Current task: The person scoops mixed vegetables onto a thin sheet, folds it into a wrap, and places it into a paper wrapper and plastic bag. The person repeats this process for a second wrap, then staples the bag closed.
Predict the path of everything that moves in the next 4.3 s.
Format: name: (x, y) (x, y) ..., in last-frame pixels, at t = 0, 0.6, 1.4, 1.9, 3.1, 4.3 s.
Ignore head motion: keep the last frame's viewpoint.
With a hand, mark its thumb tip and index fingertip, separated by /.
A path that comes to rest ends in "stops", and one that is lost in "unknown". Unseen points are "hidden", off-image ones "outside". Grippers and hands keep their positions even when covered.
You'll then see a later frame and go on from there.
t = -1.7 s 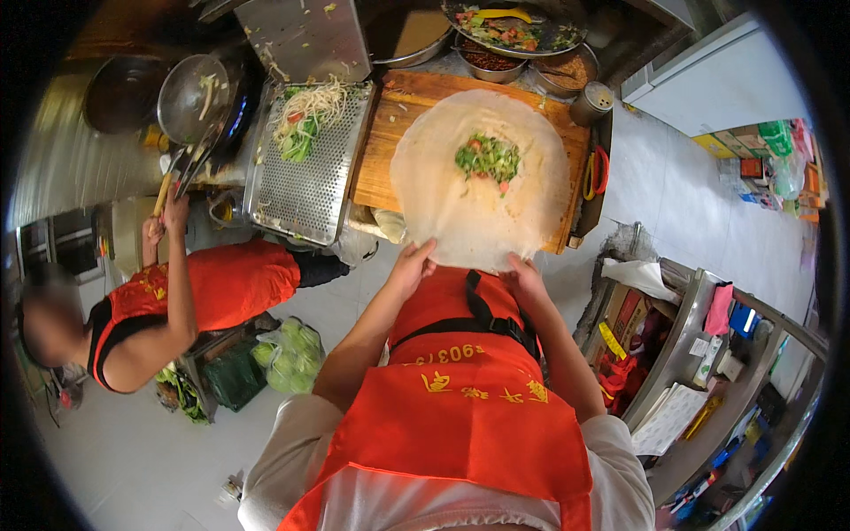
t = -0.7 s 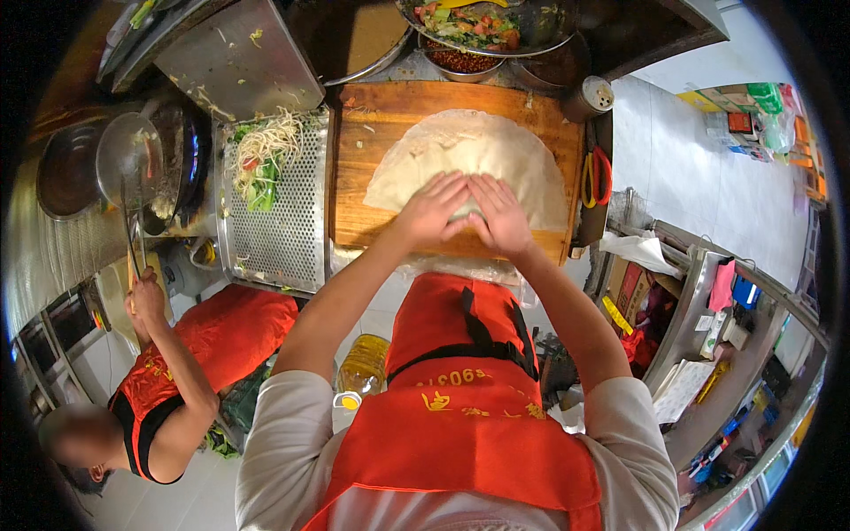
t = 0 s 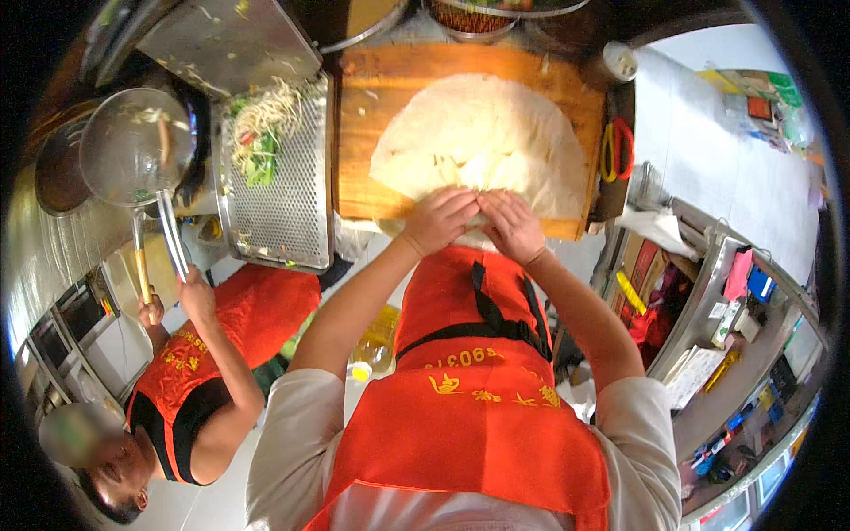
vegetable wrap in thin pancake: (475, 162) (477, 133) (498, 134) (500, 129) (482, 130) (468, 118)
left hand: (467, 228)/(478, 205) (455, 124)/(449, 114) (472, 166)/(469, 149) (468, 174)/(473, 150) (477, 162)/(471, 137) (457, 135)/(463, 100)
right hand: (481, 227)/(481, 197) (467, 171)/(470, 135) (491, 171)/(501, 143) (554, 143)/(557, 150) (484, 159)/(489, 148) (478, 136)/(481, 107)

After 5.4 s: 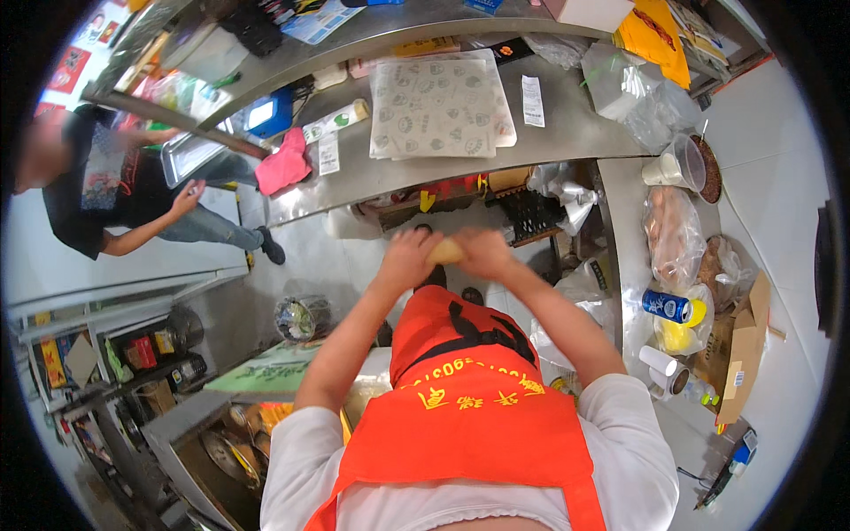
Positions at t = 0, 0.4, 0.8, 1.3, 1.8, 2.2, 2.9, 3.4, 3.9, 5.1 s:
vegetable wrap in thin pancake: (446, 250) (470, 139) (464, 144) (452, 131) (464, 110) (450, 119) (462, 122) (469, 115) (462, 115) (455, 123)
printed paper wrapper sheet: (433, 108) (433, 108) (433, 108) (439, 117) (442, 113) (439, 119) (443, 117) (456, 105) (457, 109) (451, 120)
left hand: (431, 260)/(438, 233) (459, 152)/(467, 124) (448, 158)/(456, 127) (434, 151)/(437, 138) (456, 135)/(455, 113) (430, 125)/(432, 115) (435, 117)/(418, 108) (458, 149)/(459, 113) (450, 129)/(451, 110) (443, 131)/(441, 108)
right hand: (460, 255)/(457, 241) (480, 157)/(474, 122) (478, 159)/(468, 126) (469, 143)/(463, 123) (471, 114)/(463, 108) (453, 137)/(451, 107) (455, 143)/(451, 120) (461, 143)/(452, 106) (463, 128)/(460, 103) (446, 137)/(440, 114)

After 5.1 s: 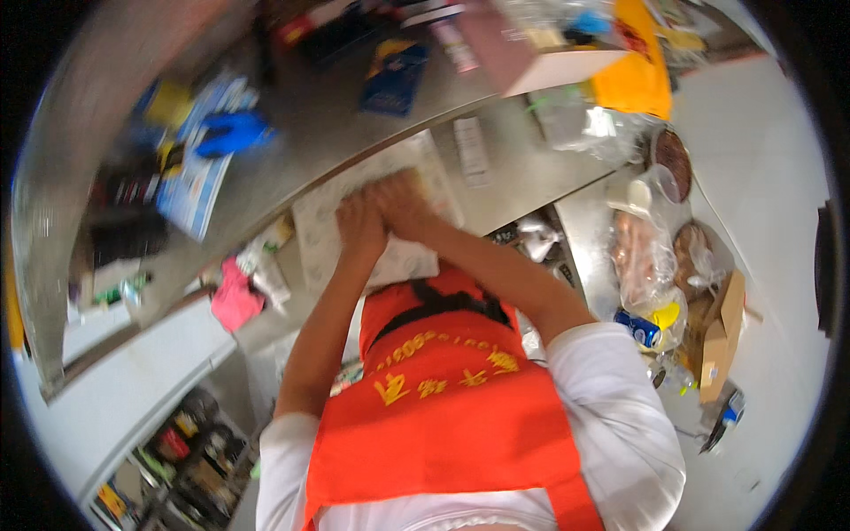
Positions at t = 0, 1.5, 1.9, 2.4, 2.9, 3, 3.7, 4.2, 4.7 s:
vegetable wrap in thin pancake: (388, 196) (370, 193) (364, 203) (368, 200) (366, 198) (367, 198) (378, 198) stops
printed paper wrapper sheet: (382, 199) (364, 197) (359, 206) (362, 203) (360, 203) (361, 202) (372, 202) stops
clear plastic bag: hidden hidden (536, 130) (564, 133) (553, 131) (542, 132) (568, 200) (464, 276) (469, 275)
left hand: (378, 211)/(368, 185) (361, 226)/(345, 200) (355, 233)/(341, 205) (356, 231)/(341, 204) (354, 231)/(339, 205) (353, 232)/(339, 206) (370, 227)/(347, 190) (385, 258)/(440, 238) (409, 270)/(448, 261)
right hand: (383, 214)/(369, 191) (586, 136)/(573, 127) (544, 123)/(532, 118) (578, 123)/(564, 117) (542, 130)/(530, 122) (537, 132)/(527, 126) (574, 232)/(566, 233) (516, 278)/(508, 277) (530, 270)/(517, 256)

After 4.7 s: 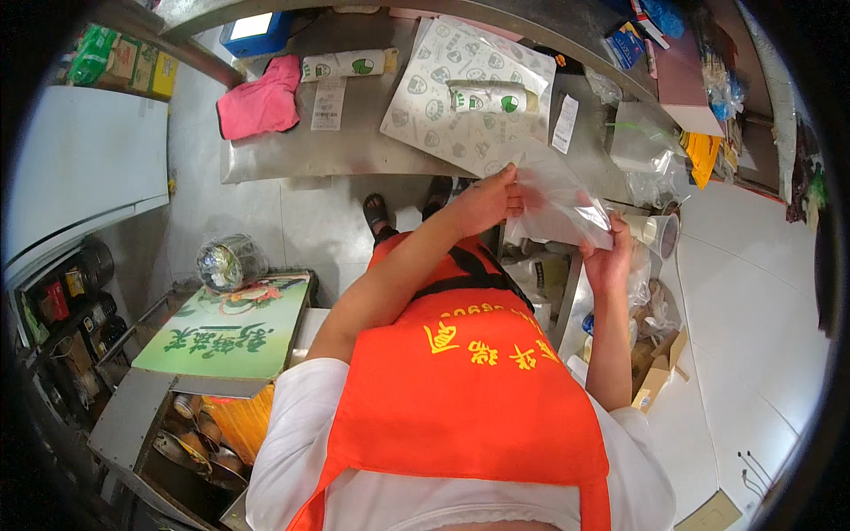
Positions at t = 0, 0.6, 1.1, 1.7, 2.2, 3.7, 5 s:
vegetable wrap in thin pancake: (491, 98) (491, 98) (491, 98) (491, 98) (500, 106) (491, 126) (496, 115)
printed paper wrapper sheet: (486, 98) (486, 98) (486, 98) (486, 98) (491, 103) (483, 125) (490, 115)
paper-wrapped roll with green logo: (348, 64) (348, 64) (348, 64) (348, 64) (348, 64) (357, 65) (501, 136)
clear plastic bag: (558, 199) (561, 190) (504, 163) (498, 163) (454, 157) (470, 130) (482, 132)
left hand: (509, 167)/(536, 181) (527, 181)/(531, 192) (450, 127)/(463, 144) (472, 137)/(470, 109) (491, 123)/(494, 84) (348, 86)/(353, 52) (423, 104)/(410, 106)
right hand: (615, 216)/(601, 204) (608, 209)/(609, 201) (563, 173)/(557, 174) (532, 171)/(536, 156) (475, 126)/(468, 112) (540, 93)/(540, 93) (543, 107)/(524, 110)

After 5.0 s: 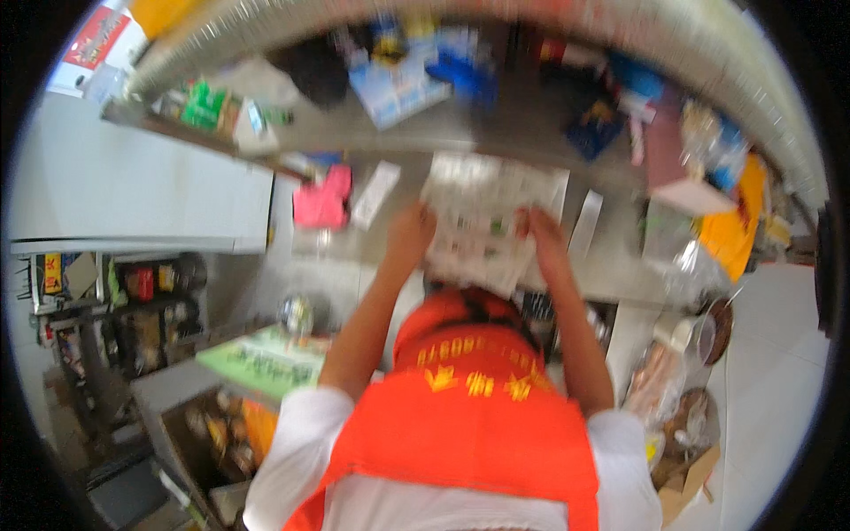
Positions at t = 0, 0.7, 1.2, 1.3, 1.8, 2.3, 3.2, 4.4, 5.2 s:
vegetable wrap in thin pancake: (486, 226) hidden hidden hidden (498, 187) (495, 192) (491, 200) (501, 185) (489, 187)
printed paper wrapper sheet: (481, 226) hidden hidden hidden (491, 187) (491, 192) (491, 200) (499, 186) (489, 187)
clear plastic bag: (475, 242) (471, 218) (476, 207) (471, 211) (488, 205) (487, 209) (489, 205) (497, 190) (485, 193)
yellow printed takeaway bag: (734, 226) (734, 226) (734, 226) (734, 226) (734, 226) (734, 226) (717, 198) (615, 255) (578, 256)
left hand: (428, 218)/(421, 220) (476, 199)/(483, 200) (466, 196)/(468, 186) (451, 194)/(457, 186) (422, 186)/(428, 181) (470, 196)/(469, 194) (481, 225)/(469, 182) (564, 244)/(570, 254) (497, 218)/(492, 176)
right hand: (526, 213)/(512, 217) (488, 207)/(486, 187) (487, 203)/(487, 198) (497, 203)/(498, 207) (512, 203)/(512, 191) (463, 203)/(468, 179) (715, 196)/(714, 194) (636, 311)/(631, 292) (617, 253)/(617, 258)

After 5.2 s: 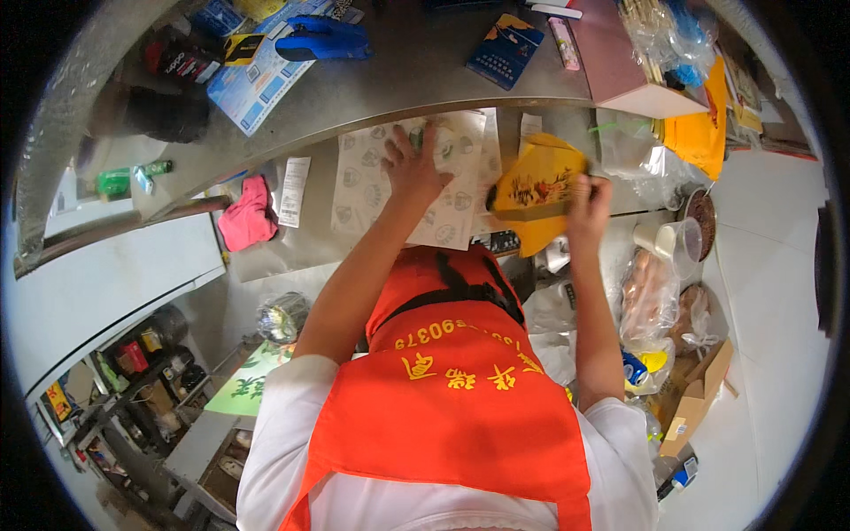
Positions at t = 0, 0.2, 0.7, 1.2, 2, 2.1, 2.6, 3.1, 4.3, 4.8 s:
vegetable wrap in thin pancake: (417, 141) (417, 151) (410, 227) hidden hidden hidden hidden hidden hidden hidden
printed paper wrapper sheet: (417, 141) (417, 151) (408, 228) hidden hidden hidden hidden hidden hidden hidden
clear plastic bag: (414, 149) (417, 160) (408, 228) hidden hidden hidden hidden hidden hidden hidden
yellow printed takeaway bag: (539, 190) (551, 170) (453, 185) (417, 156) (426, 170) (426, 170) (426, 170) (426, 170) (417, 161) (412, 186)
white paper receipt: (294, 191) (294, 191) (294, 191) (297, 184) (233, 180) (235, 180) (227, 183) (273, 212) (376, 181) (324, 177)
left hand: (438, 168)/(420, 125) (431, 173)/(406, 135) (449, 187)/(450, 162) (319, 182)/(304, 175) (240, 162)/(240, 158) (239, 160)/(239, 157) (228, 195)/(236, 193) (281, 225)/(281, 209) (378, 185)/(370, 185) (313, 156)/(329, 150)
right hand: (583, 180)/(584, 185) (543, 155)/(550, 160) (457, 222)/(465, 215) (391, 218)/(396, 208) (247, 156)/(223, 152) (250, 154)/(227, 153) (246, 158)/(231, 147) (296, 236)/(300, 231) (461, 215)/(455, 193) (493, 186)/(493, 176)

